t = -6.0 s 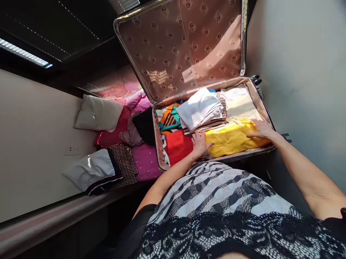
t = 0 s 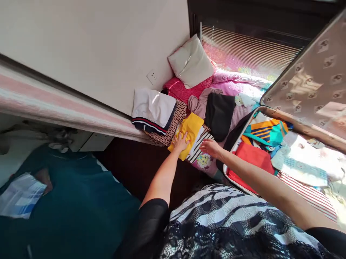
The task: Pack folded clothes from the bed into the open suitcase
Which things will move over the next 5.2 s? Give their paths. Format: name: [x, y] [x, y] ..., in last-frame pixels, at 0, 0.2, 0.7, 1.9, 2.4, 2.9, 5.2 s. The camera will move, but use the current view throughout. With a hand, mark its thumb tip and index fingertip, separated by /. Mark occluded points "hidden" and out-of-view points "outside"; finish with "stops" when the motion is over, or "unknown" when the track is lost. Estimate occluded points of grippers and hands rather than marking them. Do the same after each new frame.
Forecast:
cream cloth bag with blue straps: [303, 162] [303, 162] [303, 162] [254, 88] [216, 104] stops
red and white striped garment: [309, 196] [309, 196] [309, 196] [309, 196] [309, 196] [297, 198] hidden
pale yellow folded garment: hidden outside outside outside outside outside [297, 198]
left hand: [189, 141]/[186, 133] [188, 143]/[185, 134] [237, 151]/[237, 142] [259, 104]/[257, 94] [228, 124]/[228, 118] [272, 179]/[279, 173] [264, 177]/[263, 167]
right hand: [198, 140]/[199, 140] [220, 154]/[219, 149] [332, 207]/[328, 201] unknown

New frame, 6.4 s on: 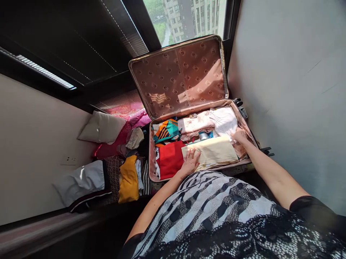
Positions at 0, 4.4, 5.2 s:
thin white folded top: [225, 122] [206, 159] hidden
pale pink floral garment: [196, 123] [185, 113] [210, 151]
right hand: [231, 135]/[235, 131] [182, 116]/[193, 110] [229, 153]/[231, 151]

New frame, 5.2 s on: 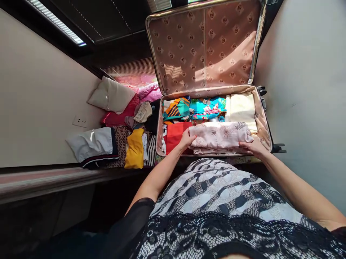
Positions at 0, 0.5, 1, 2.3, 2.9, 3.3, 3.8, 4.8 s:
turquoise floral garment: [208, 109] [208, 109] [208, 109] [207, 94] [232, 132] [225, 138] stops
left hand: [199, 138]/[195, 130] [203, 143]/[203, 144] [209, 152]/[215, 142] [210, 153]/[215, 143] [199, 142]/[202, 140] [192, 134]/[183, 130] [179, 145]/[167, 139] unknown
right hand: [239, 143]/[241, 141] [241, 144]/[235, 142] [236, 149]/[235, 149] [205, 91]/[207, 91] [225, 144]/[215, 135] [218, 149]/[216, 149] [218, 148]/[217, 147] [215, 143]/[214, 143]

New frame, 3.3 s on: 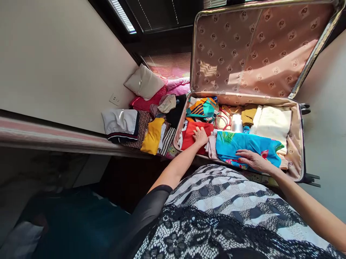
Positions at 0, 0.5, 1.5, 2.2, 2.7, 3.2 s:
red folded garment: [195, 137] [198, 137] hidden [229, 123] [237, 149] [235, 150]
left hand: [210, 136]/[203, 130] [195, 144]/[185, 135] unknown
right hand: [238, 159]/[234, 159] [237, 158]/[235, 156] [235, 152]/[233, 152] [247, 151]/[243, 150] [279, 147]/[274, 145] [259, 120]/[262, 120]

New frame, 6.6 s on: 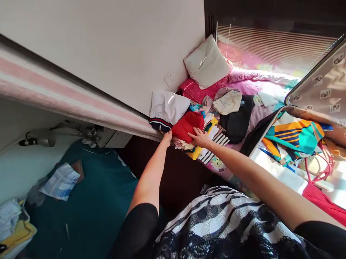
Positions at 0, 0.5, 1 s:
right hand: [193, 142]/[187, 133] [217, 157]/[212, 144] [305, 187]/[302, 186]

